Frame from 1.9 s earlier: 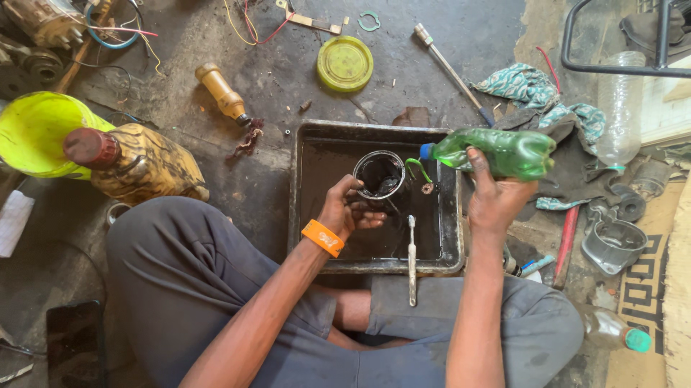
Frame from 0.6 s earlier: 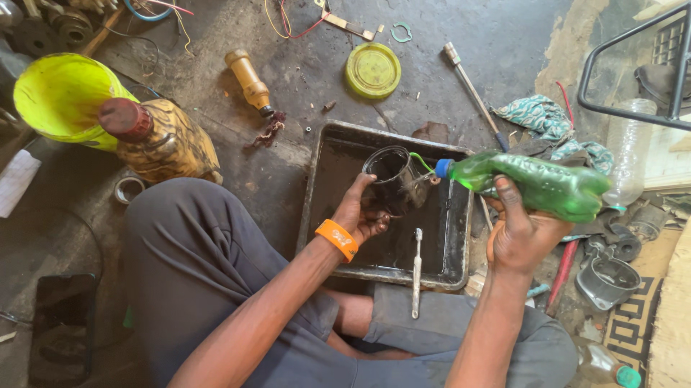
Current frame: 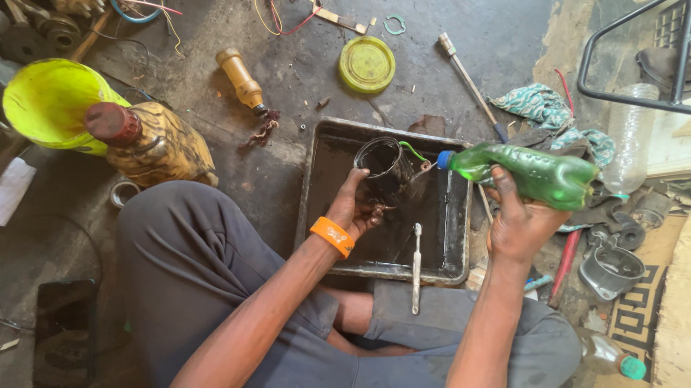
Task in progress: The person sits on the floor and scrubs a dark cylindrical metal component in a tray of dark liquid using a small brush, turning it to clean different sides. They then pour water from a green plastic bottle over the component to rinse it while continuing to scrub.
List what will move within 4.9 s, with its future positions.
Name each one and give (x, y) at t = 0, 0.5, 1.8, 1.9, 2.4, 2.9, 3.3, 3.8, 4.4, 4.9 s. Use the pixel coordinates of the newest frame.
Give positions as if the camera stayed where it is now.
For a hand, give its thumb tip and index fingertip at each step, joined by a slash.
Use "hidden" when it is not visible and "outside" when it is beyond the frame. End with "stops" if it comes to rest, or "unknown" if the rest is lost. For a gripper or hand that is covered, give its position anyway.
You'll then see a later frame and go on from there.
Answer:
green plastic bottle with blue cap: (524, 175) (557, 179) (499, 185) (504, 185) (508, 182) (501, 184) (500, 176) (496, 177) (484, 175) (487, 173)
dark cylindrical metal component with green wire: (383, 171) (406, 186) (406, 194) (406, 198) (409, 189) (410, 185) (418, 195) (417, 195) (409, 187) (407, 188)
left hand: (363, 170)/(379, 189) (396, 200)/(388, 176) (410, 223)/(381, 187) (410, 212)/(371, 187) (398, 191)/(367, 208) (396, 188)/(374, 207) (399, 195)/(393, 212) (394, 195)/(399, 208) (388, 189)/(398, 203) (389, 190)/(396, 204)
right hand: (499, 169)/(527, 157) (529, 169)/(559, 160) (474, 187)/(494, 173) (481, 186)/(503, 170) (482, 184)/(505, 171) (474, 187)/(496, 173) (478, 174)/(514, 159) (469, 176)/(493, 164) (461, 173)/(481, 163) (465, 168)/(489, 159)

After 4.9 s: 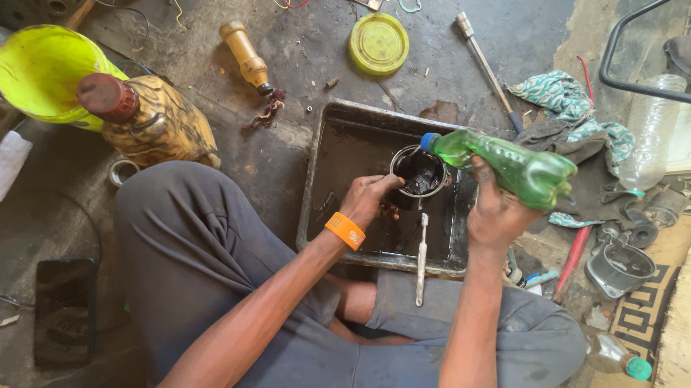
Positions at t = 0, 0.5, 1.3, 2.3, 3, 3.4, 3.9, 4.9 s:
green plastic bottle with blue cap: (504, 164) (516, 166) (506, 166) (546, 157) (529, 163) (528, 164) (525, 172) (504, 177)
dark cylindrical metal component with green wire: (417, 177) (416, 172) (417, 173) (418, 175) (418, 179) (420, 179) (423, 168) (411, 159)
left hand: (398, 178)/(404, 192) (399, 176)/(397, 195) (401, 177)/(385, 202) (402, 183)/(379, 158) (393, 172)/(403, 181) (395, 174)/(407, 184) (411, 188)/(397, 145) (404, 184)/(385, 139)
right hand: (481, 158)/(507, 149) (489, 159)/(516, 152) (480, 162)/(502, 156) (523, 156)/(545, 135) (501, 155)/(537, 149) (498, 156)/(533, 146) (495, 169)/(521, 155) (481, 177)/(505, 161)

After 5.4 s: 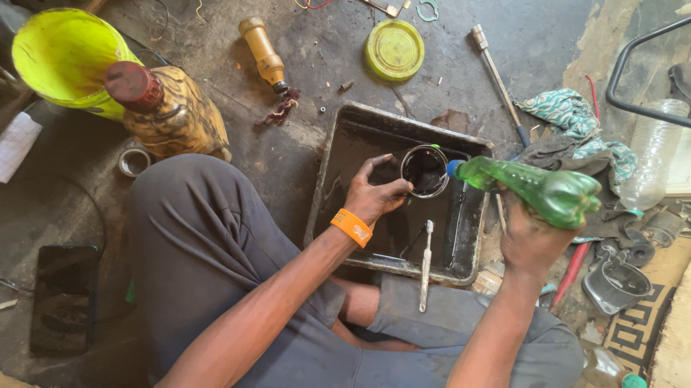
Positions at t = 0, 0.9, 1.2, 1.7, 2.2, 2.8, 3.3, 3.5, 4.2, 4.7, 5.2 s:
green plastic bottle with blue cap: (527, 186) (540, 186) (546, 186) (542, 185) (533, 183) (533, 191) (516, 192) (516, 196) (522, 199) (525, 207) (510, 205)
dark cylindrical metal component with green wire: (422, 172) (427, 179) (425, 179) (429, 185) (431, 189) (427, 193) (423, 187) (422, 185) (430, 194) (423, 188) (425, 188)
left hand: (407, 187)/(394, 158) (410, 190)/(398, 165) (408, 188)/(402, 171) (410, 192)/(410, 180) (411, 193)/(416, 182) (408, 199)/(405, 170) (405, 190)/(407, 175) (405, 189)/(407, 175) (408, 205)/(408, 166) (403, 194)/(401, 168) (407, 199)/(401, 163)
right hand: (503, 181)/(520, 176) (513, 177)/(542, 172) (517, 176)/(548, 173) (514, 176)/(545, 168) (506, 175)/(533, 168) (505, 185)/(533, 181) (487, 180)/(507, 180) (483, 185)/(499, 180) (495, 185)/(505, 181) (488, 201)/(514, 198) (480, 204)/(503, 193)

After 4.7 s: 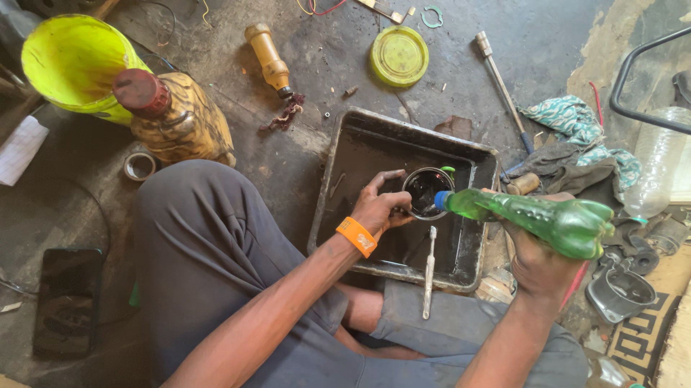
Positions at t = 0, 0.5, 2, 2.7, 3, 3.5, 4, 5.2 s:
green plastic bottle with blue cap: (529, 217) (514, 214) (521, 220) (498, 215) (502, 217) (506, 222) (507, 222) (521, 207)
dark cylindrical metal component with green wire: (426, 194) (428, 195) (403, 167) (392, 170) (394, 175) (387, 177) (378, 170) (378, 191)
left hand: (407, 200)/(405, 174) (410, 206)/(405, 169) (403, 189)/(380, 155) (390, 194)/(396, 138) (381, 197)/(393, 147) (373, 193)/(385, 153) (397, 178)/(355, 119) (388, 202)/(355, 139)
right hand: (492, 210)/(519, 207) (484, 212)/(508, 202) (513, 225)/(525, 211) (495, 221)/(498, 209) (500, 223)/(500, 211) (505, 227)/(505, 214) (506, 229)/(507, 217) (515, 214)/(512, 201)

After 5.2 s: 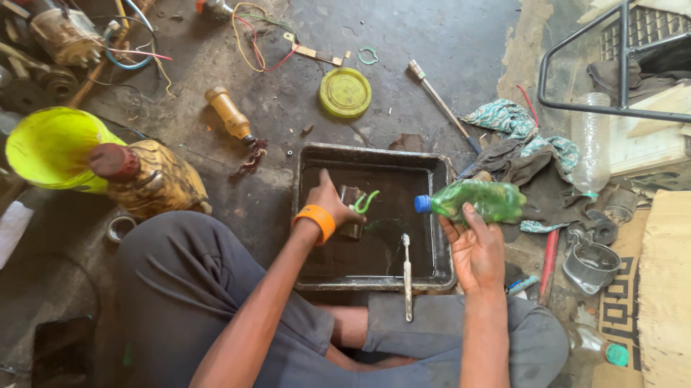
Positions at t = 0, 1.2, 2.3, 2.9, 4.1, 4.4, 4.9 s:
green plastic bottle with blue cap: (474, 202) (459, 172) (486, 181) (480, 183) (471, 185) (463, 185) (494, 175)
dark cylindrical metal component with green wire: (351, 212) (364, 188) (374, 197) (375, 192) (373, 196) (375, 195) (388, 201)
left hand: (361, 221)/(321, 170) (376, 192)/(369, 188) (384, 220)/(357, 173) (373, 213)/(364, 166) (383, 220)/(355, 181) (382, 222)/(357, 179) (367, 220)/(384, 181)
right hand: (470, 209)/(465, 198) (446, 172)/(455, 164) (471, 179)/(485, 169) (459, 183)/(481, 171) (447, 183)/(467, 170) (446, 184)/(466, 171) (472, 179)/(489, 169)

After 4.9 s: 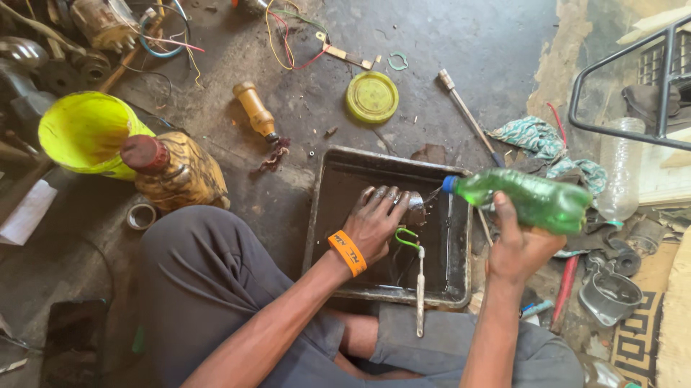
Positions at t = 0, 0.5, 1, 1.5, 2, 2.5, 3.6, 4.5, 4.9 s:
green plastic bottle with blue cap: (521, 198) (538, 197) (535, 202) (528, 198) (542, 208) (556, 216) (555, 210) (543, 222) (528, 223)
dark cylindrical metal component with green wire: (406, 211) (403, 213) (408, 216) (420, 215) (425, 221) (427, 222) (421, 215) (426, 225) (425, 225)
left hand: (383, 229)/(405, 191) (401, 235)/(395, 190) (407, 245)/(395, 191) (420, 245)/(406, 188) (409, 245)/(413, 191) (408, 244)/(413, 191) (420, 246)/(405, 186) (410, 250)/(415, 194) (412, 250)/(417, 195)
right hand: (499, 199)/(517, 191) (514, 193)/(534, 185) (512, 201)/(536, 188) (506, 195)/(530, 185) (516, 205)/(546, 193) (530, 211)/(561, 201) (532, 212)/(551, 195) (520, 219)/(548, 206) (509, 220)/(533, 205)

